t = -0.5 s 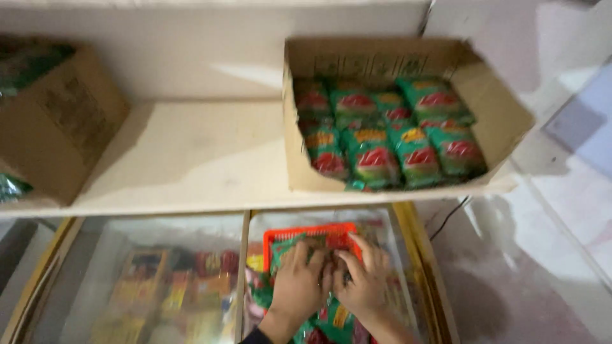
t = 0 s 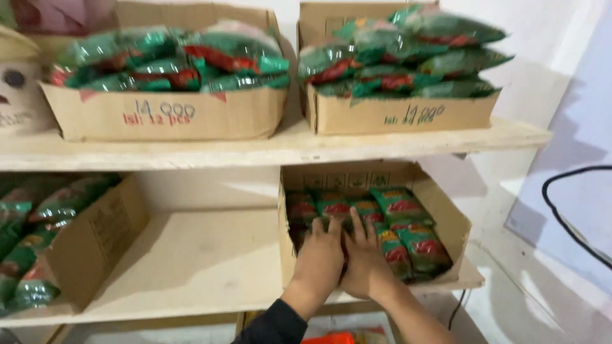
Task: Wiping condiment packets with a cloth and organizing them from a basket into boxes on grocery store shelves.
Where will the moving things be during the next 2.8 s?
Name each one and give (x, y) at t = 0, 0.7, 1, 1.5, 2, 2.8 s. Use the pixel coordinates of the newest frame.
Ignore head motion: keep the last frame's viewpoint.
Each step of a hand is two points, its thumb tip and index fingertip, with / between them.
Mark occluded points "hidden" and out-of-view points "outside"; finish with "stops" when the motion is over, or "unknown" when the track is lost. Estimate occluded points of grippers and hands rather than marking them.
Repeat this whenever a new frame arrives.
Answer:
green chili sauce packets: (315, 225) (305, 206) (309, 207) (342, 197) (339, 217) outside
green chili sauce packets: (387, 250) (347, 234) (348, 233) (378, 211) (394, 220) outside
left hand: (336, 254)/(338, 228) (323, 222)/(316, 209) (322, 220)/(322, 212) (348, 229)/(358, 212) (355, 282)/(375, 264) outside
right hand: (327, 269)/(334, 215) (333, 249)/(336, 206) (346, 236)/(345, 203) (368, 225)/(379, 205) (396, 248)/(415, 230) outside

